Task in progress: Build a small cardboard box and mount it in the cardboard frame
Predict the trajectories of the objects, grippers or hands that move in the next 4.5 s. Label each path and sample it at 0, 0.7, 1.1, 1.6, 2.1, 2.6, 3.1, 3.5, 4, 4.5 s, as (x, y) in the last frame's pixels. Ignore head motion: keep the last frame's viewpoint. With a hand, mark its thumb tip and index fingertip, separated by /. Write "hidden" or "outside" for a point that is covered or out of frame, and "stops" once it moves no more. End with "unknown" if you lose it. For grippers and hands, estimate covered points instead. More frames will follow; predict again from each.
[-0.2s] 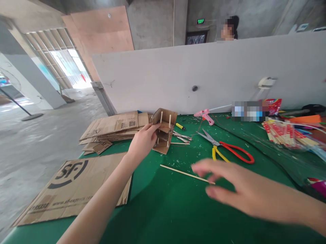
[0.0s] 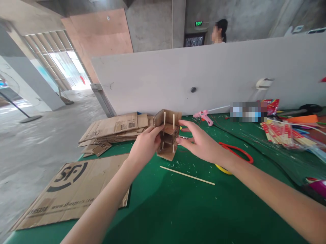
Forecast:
cardboard frame with wooden sticks and small box: (168, 134) (170, 139) stops
left hand: (157, 136)/(163, 126) (161, 142)/(168, 138) (162, 144)/(168, 140) (161, 143)/(168, 141) (167, 130)/(170, 115) (168, 124)/(172, 119) (166, 125)/(169, 120) (167, 125)/(174, 118) (171, 129)/(180, 120) (168, 129)/(181, 120)
right hand: (178, 140)/(175, 126) (174, 142)/(173, 135) (173, 144)/(175, 137) (174, 145)/(175, 139) (173, 140)/(177, 137) (177, 133)/(181, 139) (176, 136)/(177, 140) (172, 142)/(178, 141) (172, 144)/(176, 141) (172, 145)/(175, 141)

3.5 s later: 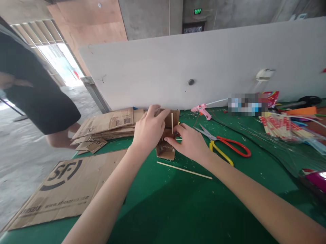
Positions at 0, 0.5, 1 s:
left hand: (161, 118)/(169, 111) (165, 123)/(175, 113) (162, 122)/(176, 113)

